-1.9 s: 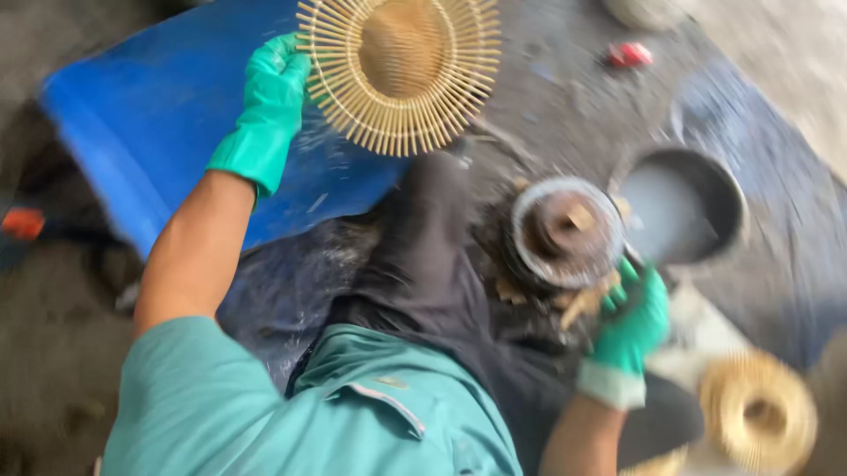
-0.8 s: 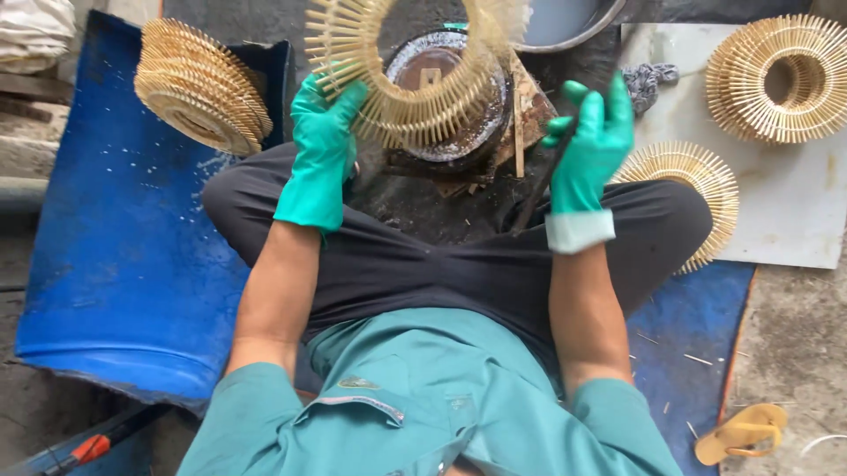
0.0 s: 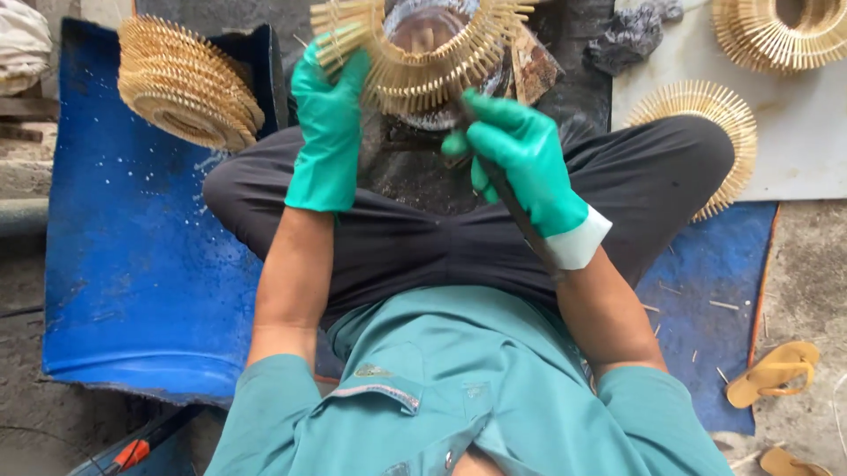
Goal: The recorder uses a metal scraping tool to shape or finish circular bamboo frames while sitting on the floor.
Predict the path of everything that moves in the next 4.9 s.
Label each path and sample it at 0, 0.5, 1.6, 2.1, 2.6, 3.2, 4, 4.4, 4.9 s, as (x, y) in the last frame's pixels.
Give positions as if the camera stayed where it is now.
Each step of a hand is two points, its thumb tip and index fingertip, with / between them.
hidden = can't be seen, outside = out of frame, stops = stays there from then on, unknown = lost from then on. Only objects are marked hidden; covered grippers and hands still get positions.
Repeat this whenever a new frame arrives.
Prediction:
spoked bamboo ring frame: (422, 16) (431, 25) (419, 37) (409, 36) (414, 40) (405, 37) stops
long metal scraping tool: (492, 169) (477, 145) (489, 152) (475, 163) (485, 156) (485, 171) (475, 166) (485, 175) (486, 158)
left hand: (363, 57)/(351, 34) (375, 61)/(364, 33) (368, 73)/(352, 43) (352, 63)/(337, 43) (376, 85)/(354, 50) (354, 64)/(338, 44) (349, 69)/(332, 51) (352, 68)/(337, 47) (359, 72)/(345, 52)
right hand: (471, 132)/(458, 100) (471, 137)/(458, 110) (481, 129)/(464, 103) (470, 142)/(456, 114) (476, 132)/(460, 104) (463, 147)/(449, 123) (469, 142)/(454, 114) (468, 141)/(453, 117) (475, 131)/(461, 105)

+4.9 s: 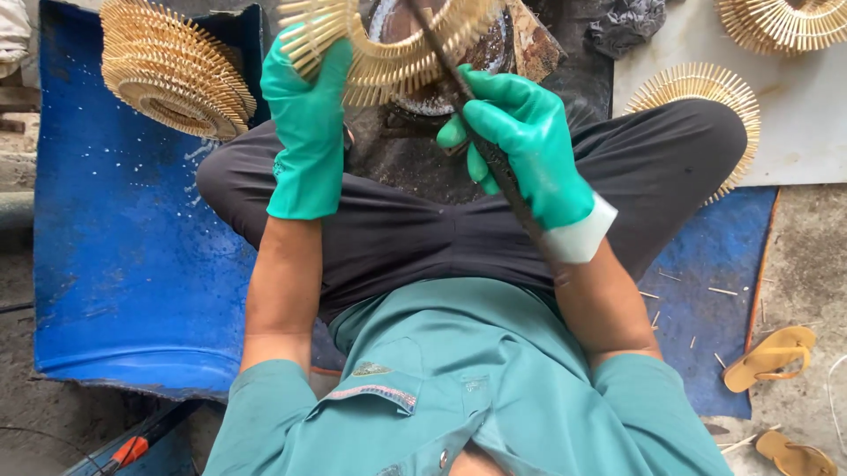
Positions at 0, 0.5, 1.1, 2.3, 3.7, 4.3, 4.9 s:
spoked bamboo ring frame: (394, 13) (399, 15) (395, 20) (399, 23) (396, 27) (409, 32) (396, 36)
long metal scraping tool: (484, 138) (489, 156) (486, 145) (487, 159) (483, 142) stops
right hand: (472, 109)/(456, 81) (465, 124)/(447, 98) (469, 109)/(450, 82) (459, 128)/(445, 101) (475, 114)/(461, 88) (467, 124)/(451, 101) (463, 127)/(447, 102)

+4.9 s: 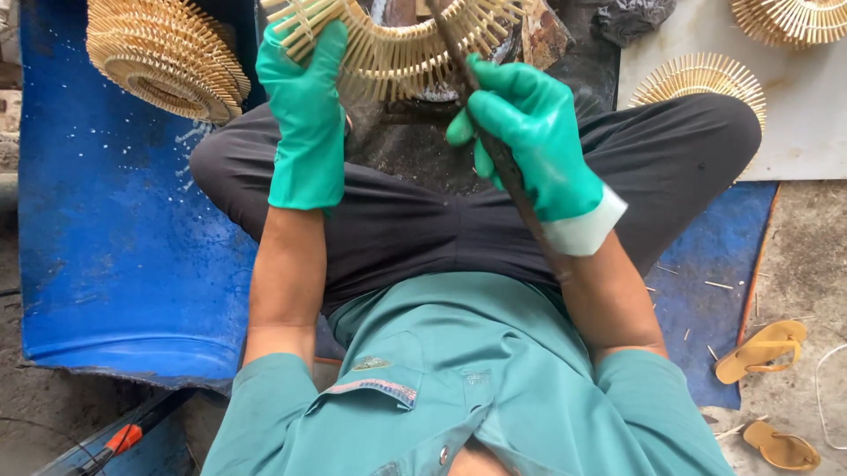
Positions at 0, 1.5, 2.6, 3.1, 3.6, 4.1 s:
spoked bamboo ring frame: (400, 11) (428, 73) (433, 77) (421, 77) (412, 73) (422, 71)
long metal scraping tool: (492, 135) (516, 47) (541, 127) (534, 111) (527, 96) (520, 81)
left hand: (338, 29)/(327, 9) (379, 101)/(354, 80) (389, 85)/(382, 63) (403, 80)/(385, 61) (406, 74)/(381, 45) (431, 118)/(401, 54)
right hand: (473, 113)/(456, 85) (483, 49)/(495, 52) (539, 81)/(554, 77) (412, 43)/(430, 27) outside (522, 68)/(520, 74)

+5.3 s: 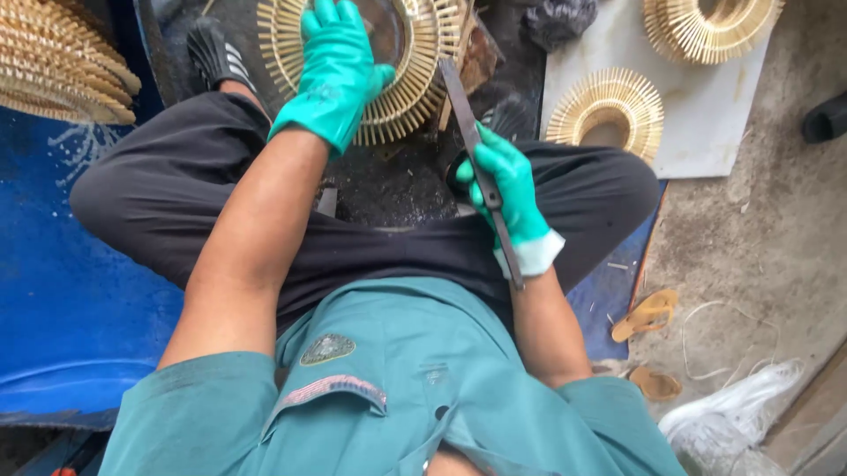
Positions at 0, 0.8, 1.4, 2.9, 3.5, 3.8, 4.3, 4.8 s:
spoked bamboo ring frame: (364, 37) (368, 17) (373, 17) (362, 21) (355, 36) (357, 35) (361, 31) (357, 27)
left hand: (390, 75)/(344, 9) (359, 66)/outside (391, 68)/outside (390, 75)/outside (386, 87)/(369, 4) (385, 85)/(370, 2) (385, 86)/(377, 9) (382, 83)/(376, 8)
right hand: (487, 150)/(482, 126) (487, 152)/(483, 124) (495, 148)/(489, 121) (472, 147)/(472, 122) (474, 140)/(472, 117) (470, 141)/(471, 115) (470, 141)/(470, 117) (470, 151)/(469, 127)

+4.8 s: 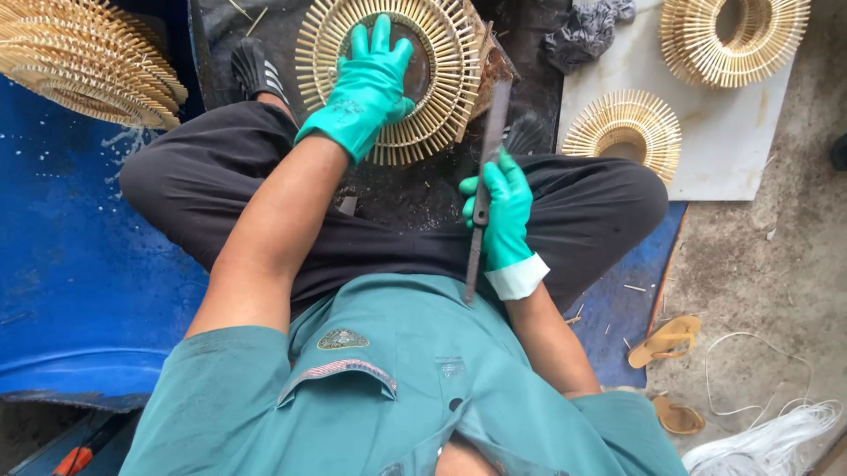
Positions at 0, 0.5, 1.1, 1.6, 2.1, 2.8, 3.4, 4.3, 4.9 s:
spoked bamboo ring frame: (389, 63) (393, 62) (393, 83) (391, 82) (376, 61) outside (375, 53) (379, 73) (379, 52)
long metal scraping tool: (484, 190) (487, 194) hidden hidden hidden (478, 52) stops
round brown wooden disc: (390, 63) (393, 65) (381, 64) (381, 64) (381, 64) (381, 64) (381, 64) (381, 72) (375, 48)
left hand: (408, 111)/(406, 48) (399, 116)/(411, 61) (333, 94)/(327, 71) (355, 100)/(339, 57) (363, 83)/(335, 33) outside (302, 76)/(296, 61) (395, 120)/(397, 43) (371, 54)/(362, 21)
right hand: (485, 169)/(486, 149) (491, 168)/(489, 148) (500, 105)/(523, 68) (455, 18)/(466, 23) outside outside (431, 12)/(443, 18) (455, 31)/(474, 33) outside

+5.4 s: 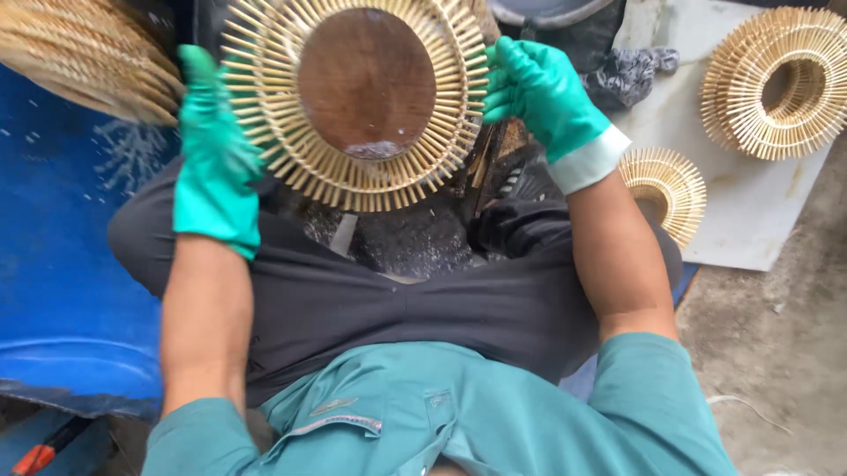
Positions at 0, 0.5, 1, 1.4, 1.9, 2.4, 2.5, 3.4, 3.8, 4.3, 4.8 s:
spoked bamboo ring frame: (357, 85) (397, 116) (394, 117) (403, 125) (411, 113) (402, 115) (405, 114) (404, 138) (409, 119) (418, 109) (422, 109)
round brown wooden disc: (367, 83) (393, 118) (388, 123) (402, 134) (404, 115) (401, 116) (402, 120) (402, 145) (415, 123) (415, 115) (422, 116)
left hand: (182, 53)/(275, 26) (329, 148)/(312, 161) (361, 112)/(325, 63) (408, 140)/(359, 67) (388, 107)/(337, 53) (400, 119)/(339, 44) (397, 123)/(336, 56) (417, 128)/(390, 49) (432, 119)/(406, 46) (421, 107)/(384, 40) (425, 108)/(386, 35)
right hand: (511, 45)/(482, 55) (502, 47)/(495, 62) (464, 39)/(486, 50) (418, 59)/(453, 60) (499, 26)/(506, 35) (434, 37)/(458, 44) (451, 31)/(471, 37) (458, 81)/(487, 84) (444, 60)/(468, 65) (486, 48)/(507, 65) (458, 47)/(486, 55)

